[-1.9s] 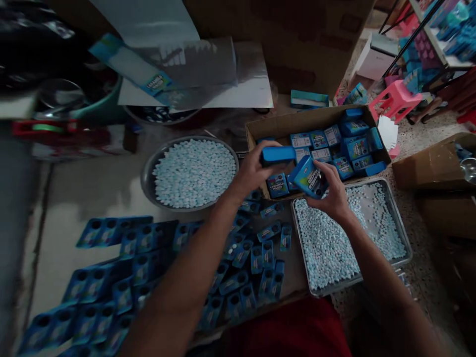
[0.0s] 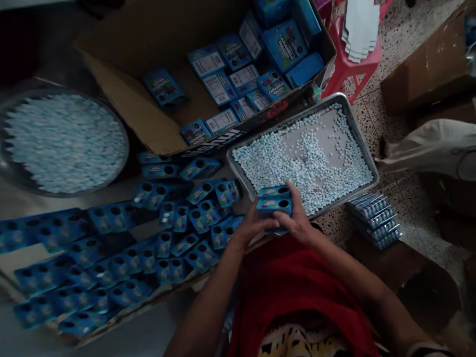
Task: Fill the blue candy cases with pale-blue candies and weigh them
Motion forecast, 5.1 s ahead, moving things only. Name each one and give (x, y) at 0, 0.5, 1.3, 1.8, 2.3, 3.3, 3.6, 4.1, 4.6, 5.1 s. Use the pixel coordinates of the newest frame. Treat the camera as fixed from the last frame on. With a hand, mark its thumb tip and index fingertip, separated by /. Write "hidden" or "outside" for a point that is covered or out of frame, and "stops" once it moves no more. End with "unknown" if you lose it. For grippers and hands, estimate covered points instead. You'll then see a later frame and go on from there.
blue candy case: (274, 194) (269, 213) (267, 174) (270, 164) (280, 167) (277, 180) (269, 169) (287, 154) (283, 175) (281, 176)
blue candy case: (274, 205) (275, 225) (270, 187) (274, 176) (284, 180) (282, 188) (273, 180) (288, 165) (287, 186) (285, 186)
left hand: (279, 224)/(271, 198) (280, 218)/(274, 211) (278, 187)/(270, 178) (281, 180)/(271, 164) (297, 188)/(284, 165) (297, 195)/(278, 173) (286, 188)/(268, 163) (296, 177)/(287, 148) (295, 192)/(282, 171) (295, 193)/(278, 172)
right hand: (273, 215)/(281, 179) (349, 168)/(357, 160) (315, 163)/(316, 149) (294, 165)/(291, 152) (311, 149)/(295, 151) (302, 164)/(285, 174) (319, 147)/(298, 150) (294, 137)/(289, 135) (320, 149)/(312, 152) (303, 148)/(286, 158)

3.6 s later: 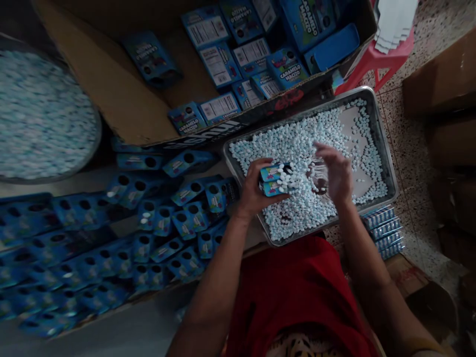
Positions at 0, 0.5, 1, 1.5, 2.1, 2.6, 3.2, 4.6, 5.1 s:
blue candy case: (274, 174) (296, 155) (290, 183) (287, 184) (276, 184) (256, 193) (268, 194) (156, 314) (100, 317)
blue candy case: (277, 187) (296, 169) (293, 197) (291, 196) (281, 197) (264, 207) (273, 206) (186, 317) (124, 303)
left hand: (291, 198)/(274, 166) (305, 186)/(296, 150) (302, 205)/(289, 178) (301, 204)/(284, 178) (287, 207)/(271, 175) (275, 219)/(257, 184) (287, 217)/(265, 192) (228, 293)/(190, 267) (147, 283)/(132, 295)
right hand: (341, 157)/(312, 156) (307, 138)/(300, 134) (340, 158)/(328, 160) (325, 161)/(299, 168) (292, 212)/(288, 195) (301, 155)/(299, 159) (269, 190)/(265, 199) (321, 180)/(329, 164) (309, 178)/(320, 161)

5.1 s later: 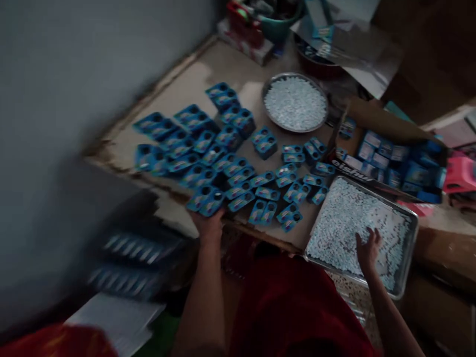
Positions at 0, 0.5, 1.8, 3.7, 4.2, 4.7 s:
blue candy case: (200, 198) hidden (240, 152) hidden hidden hidden
blue candy case: (213, 203) hidden (245, 160) hidden hidden hidden
blue candy case: hidden (361, 120) (332, 191) (324, 232) (350, 224) (366, 232)
blue candy case: hidden (385, 176) (373, 202) (327, 244) (350, 231) (367, 244)
left hand: (228, 204)/(202, 200) (296, 141)/(292, 130) (345, 210)/(340, 183) (336, 253)/(324, 222) (356, 242)/(348, 211) (375, 257)/(369, 226)
right hand: (357, 233)/(364, 229) (383, 174)/(380, 176) (368, 218)/(374, 193) (355, 222)/(350, 212) (361, 229)/(356, 218) unknown

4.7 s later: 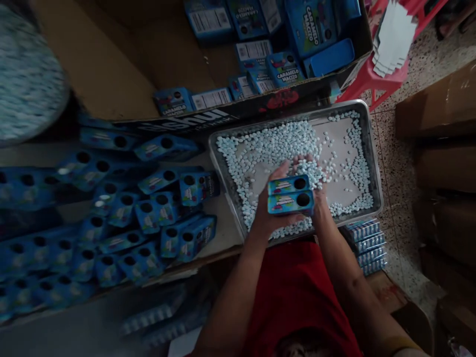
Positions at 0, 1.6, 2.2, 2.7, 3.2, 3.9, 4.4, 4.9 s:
blue candy case: (289, 184) (263, 147) (275, 184) (265, 190) (235, 180) (253, 192) (264, 197) (263, 195)
blue candy case: (290, 203) (267, 159) (280, 201) (270, 202) (245, 197) (262, 204) (269, 209) (271, 210)
left hand: (304, 216)/(291, 172) (277, 172)/(261, 141) (284, 211)/(274, 178) (276, 210)/(265, 184) (258, 209)/(236, 172) (267, 211)/(247, 187) (277, 222)/(262, 195) (279, 225)/(264, 187)

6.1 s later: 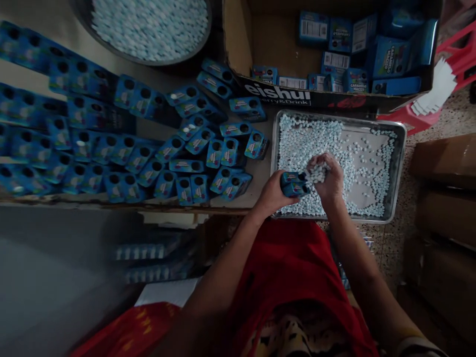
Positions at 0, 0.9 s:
blue candy case: (292, 178) (303, 172)
blue candy case: (295, 189) (306, 186)
left hand: (298, 200)/(289, 177) (309, 193)/(300, 167)
right hand: (325, 150)/(319, 164) (334, 170)/(331, 166)

